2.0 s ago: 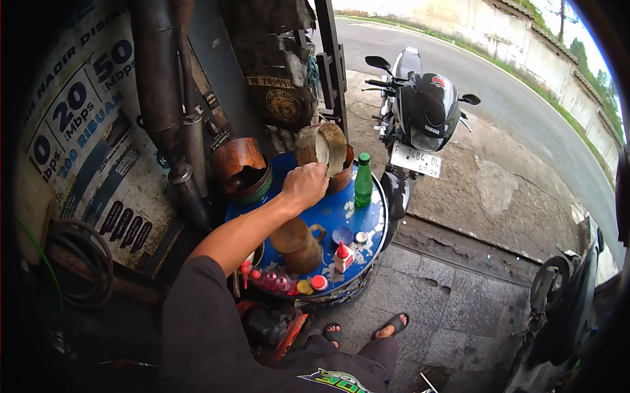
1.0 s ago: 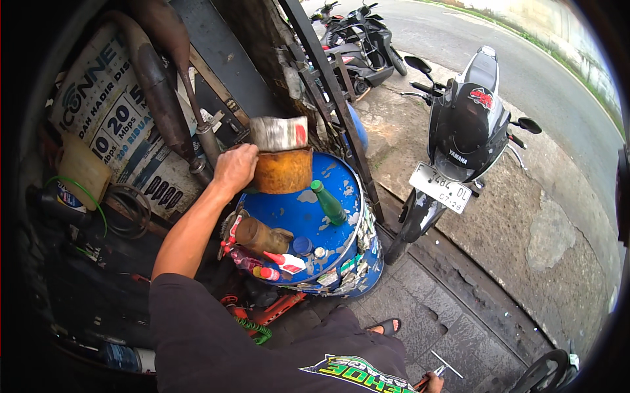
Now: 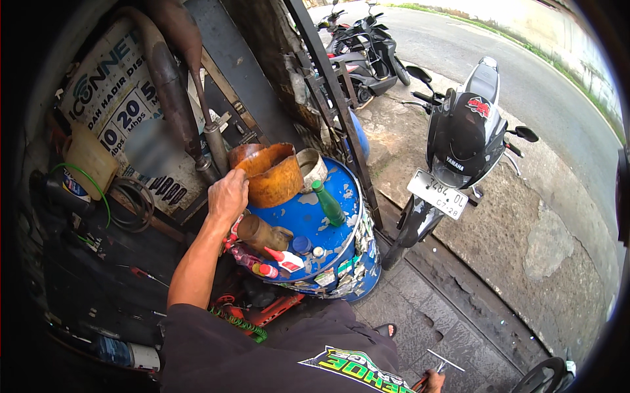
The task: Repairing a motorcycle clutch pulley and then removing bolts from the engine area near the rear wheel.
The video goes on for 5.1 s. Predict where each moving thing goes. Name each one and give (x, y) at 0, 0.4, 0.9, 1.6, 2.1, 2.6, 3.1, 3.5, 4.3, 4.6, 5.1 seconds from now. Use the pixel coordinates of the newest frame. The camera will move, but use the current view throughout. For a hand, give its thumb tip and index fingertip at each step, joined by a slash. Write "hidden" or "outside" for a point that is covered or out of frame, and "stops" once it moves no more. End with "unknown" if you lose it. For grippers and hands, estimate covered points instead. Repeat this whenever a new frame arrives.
white cut-down can: (311, 168) (311, 168) (311, 168) (303, 170) (297, 160) (317, 128) (537, 289) (498, 386) stops
rusty orange cut-down can: (270, 175) (305, 160) (429, 257) (472, 347) outside outside outside outside outside stops
orange-handled pliers: (421, 383) (433, 348) (441, 311) (451, 386) outside outside outside outside outside stops
T-handle wrench: (443, 364) (461, 325) (479, 282) (488, 382) outside outside outside outside outside stops
left hand: (246, 181)/(242, 178) (276, 187)/(273, 184) (394, 277)/(392, 277) (295, 179)/(293, 190) (284, 158)/(286, 167) (306, 124)/(296, 132) (524, 263)/(514, 258) (506, 367)/(504, 363) (495, 370)/(493, 367) (491, 376)/(488, 375) (475, 383)/(478, 377)
right hand: (430, 367)/(427, 373) (448, 326)/(445, 331) (459, 279)/(457, 286) (477, 372)/(476, 373) outside outside outside outside outside outside outside

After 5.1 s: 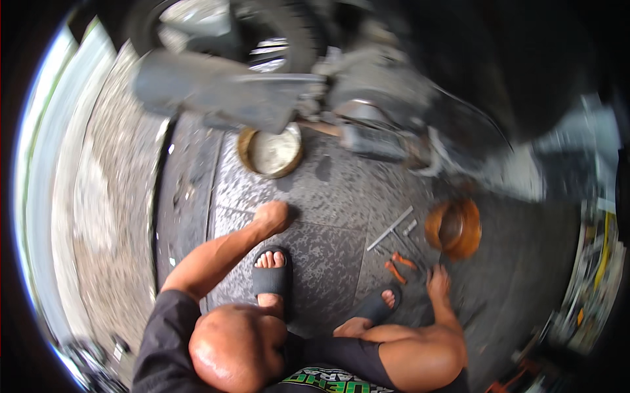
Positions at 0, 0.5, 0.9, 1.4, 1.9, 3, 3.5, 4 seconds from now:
L-shaped socket wrench: (415, 244) (416, 218) (373, 168) (363, 160) (373, 152) (396, 169) (372, 168) (370, 180)
left hand: (293, 218)/(280, 218) (334, 120)/(342, 118) (346, 111)/(356, 107) (343, 113)/(353, 106) (324, 121)/(329, 116) (334, 117)/(347, 110) (331, 118)/(342, 113) unknown
right hand: (427, 271)/(433, 268) (429, 243)/(435, 247) (374, 192)/(383, 196) (357, 175)/(362, 182) (373, 160)/(370, 166) (407, 153)/(389, 168) (417, 153)/(405, 163) (383, 160)/(361, 180)

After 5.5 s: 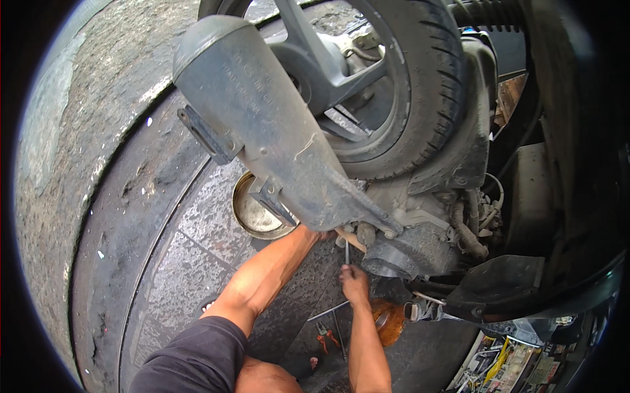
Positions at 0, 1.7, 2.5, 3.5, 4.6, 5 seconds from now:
L-shaped socket wrench: (348, 253) (306, 306) (299, 302) (299, 305) (298, 301) (295, 301)
right hand: (347, 265)/(346, 268) (311, 329)/(318, 327) (305, 320)/(309, 317) (299, 316)/(307, 314) (298, 316)/(306, 313) (294, 310)/(302, 306)

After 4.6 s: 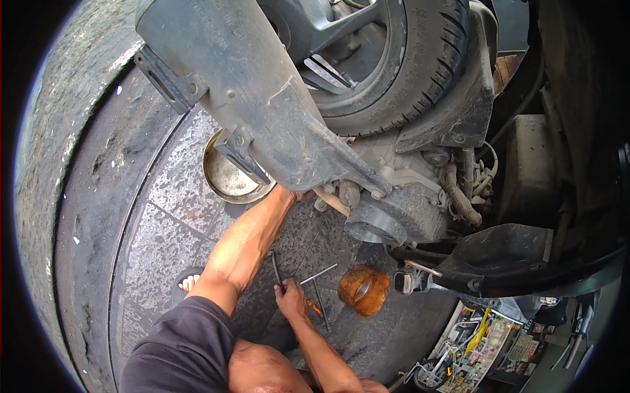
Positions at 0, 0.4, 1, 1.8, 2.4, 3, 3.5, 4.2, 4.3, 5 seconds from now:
right hand: (277, 285)/(285, 282) (273, 280)/(281, 275) (275, 280)/(281, 276) (278, 279)/(284, 276) (282, 278)/(286, 276) (281, 278)/(286, 276) (273, 261)/(277, 261) (269, 194)/(261, 197) (260, 192)/(256, 198) (308, 207)/(295, 207)

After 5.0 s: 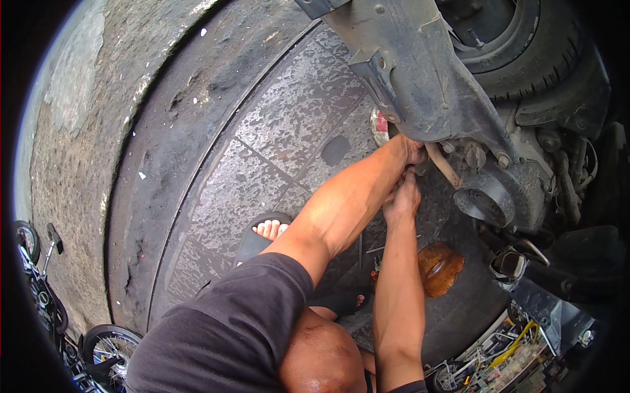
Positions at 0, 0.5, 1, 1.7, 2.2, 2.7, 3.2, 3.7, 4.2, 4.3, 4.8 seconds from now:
orange-handled pliers: (375, 272) (375, 272) (375, 272) (375, 272) (375, 272) (375, 272) (375, 272) (382, 274) (385, 274) (387, 274) (406, 304)
left hand: (441, 119)/(450, 124) (442, 132)/(447, 136) (431, 119)/(440, 130) (443, 129)/(449, 134) (443, 120)/(450, 130) (433, 113)/(444, 126) (450, 133)/(455, 137) (450, 127)/(459, 133) (456, 133)/(458, 136) (454, 131)/(457, 133) (446, 129)/(454, 135)
right hand: (412, 169)/(399, 167) (402, 272)/(393, 275) (423, 324)/(416, 325) (415, 319)/(411, 318) (414, 319)/(411, 316) (414, 315)/(412, 313) (411, 313)/(408, 313) (377, 281)/(386, 278) (379, 283)/(387, 280) (382, 286)/(389, 283) (401, 322)/(401, 316)

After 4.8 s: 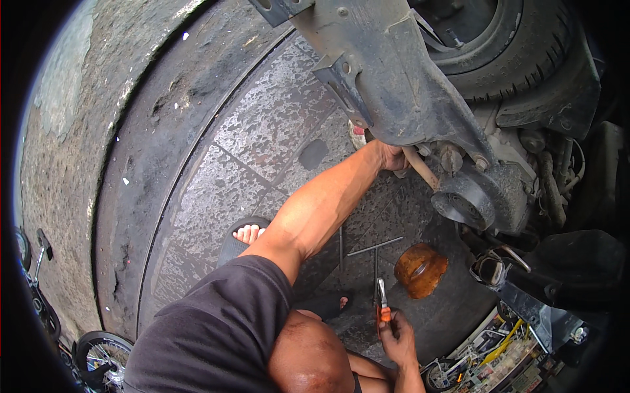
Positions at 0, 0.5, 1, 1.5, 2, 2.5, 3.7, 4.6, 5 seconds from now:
orange-handled pliers: (384, 307) (370, 312) (374, 307) (376, 305) (375, 305) (372, 305) (419, 266) (463, 235) (471, 239)
metal drain bolt: hidden hidden hidden hidden hidden hidden (356, 134) (312, 150) (312, 150)
left hand: (424, 130)/(432, 136) (423, 126)/(431, 133) (426, 133)/(434, 140) (424, 128)/(433, 132) (423, 141)/(428, 143) (377, 127)/(378, 138) (362, 135)/(355, 129) (496, 209)/(467, 250) (482, 188)/(469, 236)
right hand: (382, 323)/(382, 318) (368, 325)/(366, 315) (366, 328)/(366, 306) (368, 325)/(368, 302) (366, 326)/(366, 302) (365, 331)/(364, 301) (417, 328)/(400, 263) (489, 264)/(463, 250) (454, 279)/(458, 256)

